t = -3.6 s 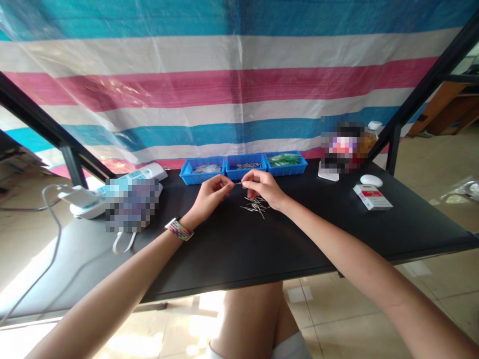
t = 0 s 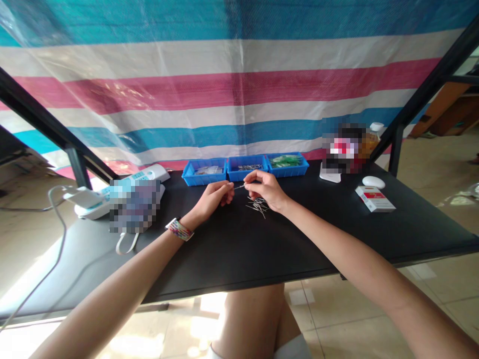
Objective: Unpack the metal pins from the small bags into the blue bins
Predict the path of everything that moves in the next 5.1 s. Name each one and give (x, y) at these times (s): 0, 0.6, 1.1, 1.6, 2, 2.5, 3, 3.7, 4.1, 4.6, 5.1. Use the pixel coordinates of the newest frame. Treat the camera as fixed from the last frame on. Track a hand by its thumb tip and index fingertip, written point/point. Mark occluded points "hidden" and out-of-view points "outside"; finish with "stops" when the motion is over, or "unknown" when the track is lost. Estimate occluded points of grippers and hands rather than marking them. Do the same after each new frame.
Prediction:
thin metal pin: hidden hidden hidden hidden hidden hidden hidden hidden hidden (249, 201) (243, 191)
left hand: (235, 183)/(231, 196) (239, 187)/(232, 189) (247, 210)/(248, 206) (241, 194)/(238, 196) (237, 188)/(233, 189) (237, 185)/(231, 196) (241, 187)/(233, 190) (240, 187)/(233, 192) (240, 187)/(233, 187) (246, 205)/(251, 203) (239, 194)/(239, 193)
right hand: (243, 187)/(246, 182) (245, 186)/(247, 184) (259, 167)/(257, 165) (248, 179)/(248, 185) (244, 183)/(243, 181) (241, 189)/(243, 183) (244, 184)/(243, 182) (244, 185)/(246, 181) (243, 184)/(250, 183) (249, 175)/(252, 175) (245, 185)/(246, 184)

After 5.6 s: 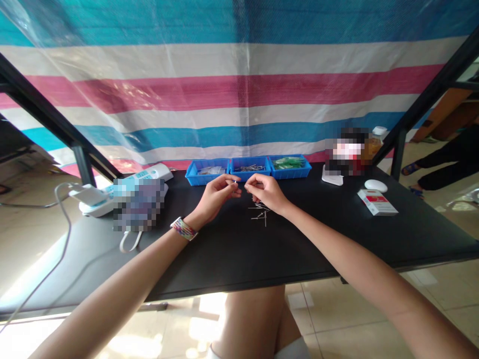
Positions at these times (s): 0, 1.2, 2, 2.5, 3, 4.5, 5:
left hand: (240, 185)/(239, 181) (241, 186)/(236, 190) (242, 189)/(236, 190) (244, 193)/(238, 192) (254, 217)/(252, 212) (244, 191)/(243, 186) (248, 196)/(241, 189)
right hand: (244, 187)/(247, 190) (246, 187)/(251, 184) (248, 186)/(253, 185) (248, 189)/(253, 187) (257, 174)/(257, 172) (247, 185)/(247, 186) (241, 188)/(246, 192)

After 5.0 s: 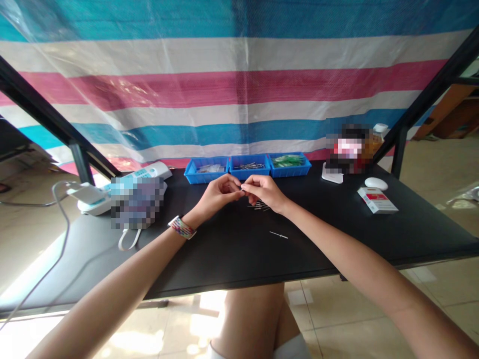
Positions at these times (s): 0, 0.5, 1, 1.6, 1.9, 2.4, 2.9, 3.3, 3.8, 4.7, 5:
thin metal pin: (242, 189) (240, 182) (242, 183) (242, 182) (252, 176) hidden hidden hidden hidden hidden hidden
thin metal pin: (279, 235) (279, 235) (279, 235) (279, 235) (279, 235) (279, 236) (257, 209) (243, 191) (241, 184) stops
left hand: (247, 194)/(240, 187) (237, 182)/(234, 189) (237, 182)/(235, 191) (241, 184)/(233, 187) (243, 188)/(234, 190) (271, 239)/(282, 239) (252, 212)/(255, 212) (240, 195)/(242, 195) (237, 182)/(234, 193) (237, 182)/(233, 189) (238, 185)/(232, 187)
right hand: (240, 186)/(244, 191) (244, 183)/(245, 182) (246, 182)/(250, 182) (246, 183)/(251, 182) (251, 173)/(257, 172) (257, 173)/(255, 173) (254, 177)/(251, 177) (245, 189)/(247, 190) (243, 187)/(250, 185) (245, 184)/(250, 183) (247, 182)/(250, 182)

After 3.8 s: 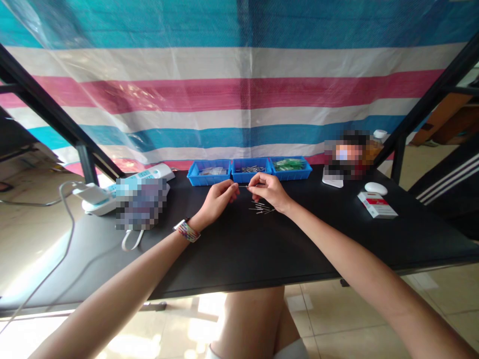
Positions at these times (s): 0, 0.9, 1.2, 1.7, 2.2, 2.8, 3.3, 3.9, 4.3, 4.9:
thin metal pin: (243, 186) (243, 186) (244, 184) (244, 187) (245, 184) (252, 165) hidden hidden hidden hidden
left hand: (239, 184)/(236, 196) (239, 184)/(235, 191) (240, 187)/(234, 190) (237, 182)/(235, 192) (242, 184)/(236, 190) (247, 199)/(243, 198) (247, 208)/(249, 209) (241, 189)/(240, 189) (240, 183)/(237, 195) (238, 182)/(236, 189)
right hand: (245, 189)/(252, 187) (247, 187)/(252, 186) (249, 184)/(252, 184) (247, 187)/(252, 185) (249, 186)/(252, 184) (258, 173)/(261, 168) (259, 178)/(258, 177) (247, 184)/(249, 186) stops

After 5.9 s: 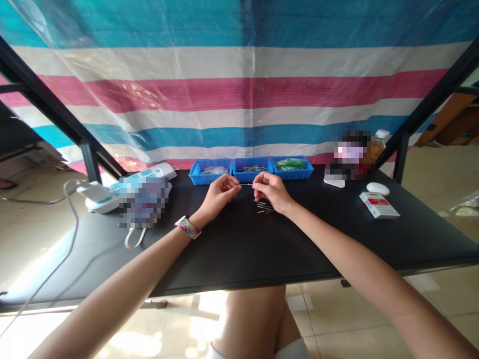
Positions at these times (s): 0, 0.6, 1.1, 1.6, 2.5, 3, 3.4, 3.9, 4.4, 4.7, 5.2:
left hand: (243, 187)/(237, 186) (256, 214)/(258, 215) (245, 192)/(237, 192) (239, 185)/(233, 186) (249, 191)/(245, 190) (240, 180)/(238, 192) (241, 187)/(237, 189) (241, 183)/(236, 192) (243, 187)/(237, 189) (246, 189)/(238, 191) (276, 235)/(293, 226)
right hand: (250, 185)/(256, 185) (259, 173)/(260, 173) (256, 181)/(254, 182) (254, 185)/(251, 185) (246, 187)/(250, 191) (246, 186)/(251, 187) (249, 185)/(252, 185) (249, 187)/(252, 187) (252, 186)/(256, 185) (254, 179)/(260, 178) (262, 168)/(262, 171)

